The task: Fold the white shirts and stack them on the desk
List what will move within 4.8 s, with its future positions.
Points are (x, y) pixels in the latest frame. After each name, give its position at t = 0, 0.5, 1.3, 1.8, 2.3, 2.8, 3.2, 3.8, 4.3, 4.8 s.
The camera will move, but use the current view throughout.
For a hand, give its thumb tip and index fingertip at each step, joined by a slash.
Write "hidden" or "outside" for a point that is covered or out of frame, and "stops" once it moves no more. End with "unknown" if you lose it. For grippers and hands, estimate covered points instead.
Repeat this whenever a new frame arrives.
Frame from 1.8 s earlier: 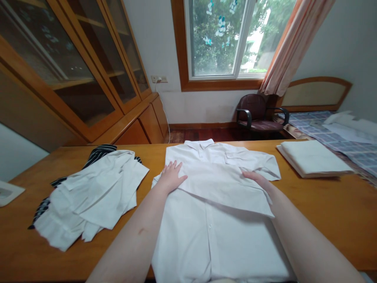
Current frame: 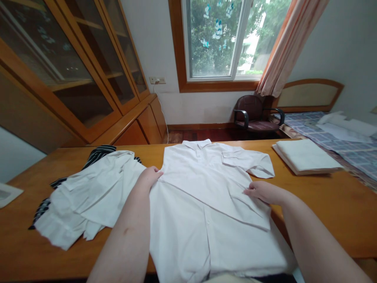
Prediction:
left hand: (162, 173)/(159, 173) (163, 171)/(159, 173) (178, 170)/(178, 162) (183, 175)/(179, 163) unknown
right hand: (244, 191)/(251, 195) (248, 195)/(253, 202) (234, 209)/(231, 192) (231, 179)/(231, 172) (232, 177)/(228, 163) (236, 172)/(232, 171) (249, 165)/(253, 163) (246, 165)/(242, 159) (240, 171)/(241, 166) (245, 166)/(247, 162)

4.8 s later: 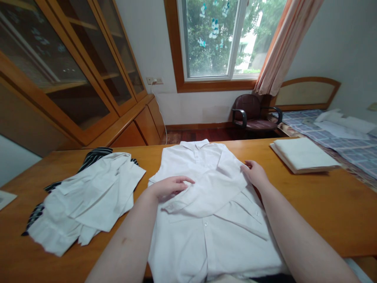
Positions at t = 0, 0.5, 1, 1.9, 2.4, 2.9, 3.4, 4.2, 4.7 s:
left hand: (187, 188)/(193, 185) (183, 193)/(191, 189) (182, 196)/(178, 192) (180, 195)/(181, 192) (181, 195)/(184, 192) (181, 193)/(183, 189) (182, 193)/(184, 189) (183, 186)/(185, 181) (184, 192)/(181, 194)
right hand: (243, 166)/(244, 161) (242, 166)/(240, 163) (238, 167)/(236, 166) (242, 168)/(242, 171) (227, 156)/(228, 152) (220, 149)/(221, 150) (210, 159)/(215, 152) (214, 167)/(219, 156) (219, 167)/(225, 157)

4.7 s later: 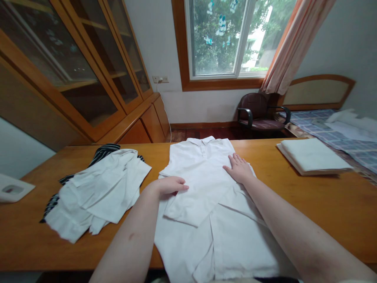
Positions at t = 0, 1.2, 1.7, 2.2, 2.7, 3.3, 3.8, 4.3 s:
left hand: (188, 189)/(185, 191) (161, 212)/(157, 199) (144, 238)/(147, 230) (218, 275)/(215, 236) outside (192, 189)/(191, 175) (193, 175)/(186, 160) (181, 159)/(174, 153)

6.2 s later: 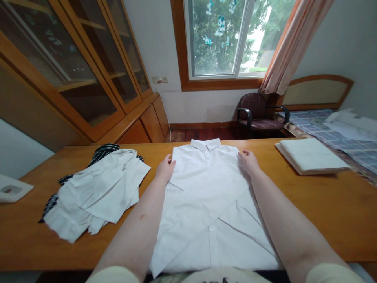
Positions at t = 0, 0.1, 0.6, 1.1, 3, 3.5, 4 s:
white button-up shirt: (211, 202) (211, 202) (211, 202) (211, 202) (211, 193) stops

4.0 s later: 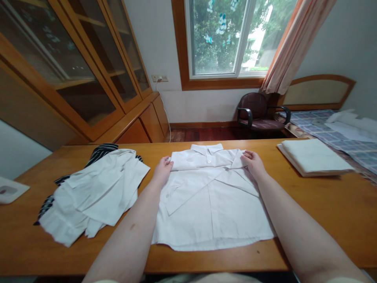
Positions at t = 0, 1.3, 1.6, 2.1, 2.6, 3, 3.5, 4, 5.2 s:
left hand: (172, 162)/(170, 157) (172, 165)/(172, 166) (172, 170)/(175, 173) (187, 173)/(189, 167) (185, 178)/(187, 174) (181, 176)/(183, 173) (185, 179)/(179, 186) (196, 207)/(205, 183) (192, 180)/(195, 177)
right hand: (241, 155)/(244, 152) (244, 163)/(242, 163) (242, 165)/(243, 167) (232, 168)/(233, 169) (229, 170)/(233, 168) (228, 177)/(223, 170) (233, 171)/(239, 175) (230, 205)/(222, 187) (223, 176)/(226, 180)

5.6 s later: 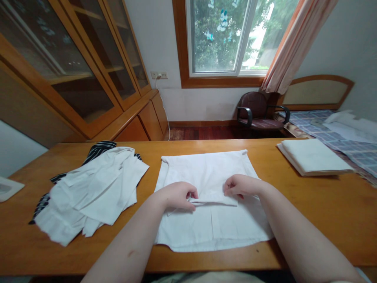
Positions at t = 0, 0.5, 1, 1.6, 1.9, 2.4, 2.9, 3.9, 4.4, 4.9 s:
left hand: (191, 210)/(196, 202) (193, 177)/(193, 179) (193, 175)/(192, 177) (196, 193)/(194, 197) (172, 169)/(167, 169) (168, 165)/(168, 166) (168, 167)/(167, 167) (196, 188)/(197, 188) (198, 188)/(198, 187) (190, 203)/(196, 202)
right hand: (227, 196)/(227, 197) (225, 196)/(211, 173) (221, 188)/(214, 172) (220, 188)/(226, 190) (245, 159)/(247, 163) (246, 159)/(247, 163) (243, 166)/(246, 171) (212, 198)/(213, 188) (207, 198)/(209, 189) (213, 206)/(210, 197)

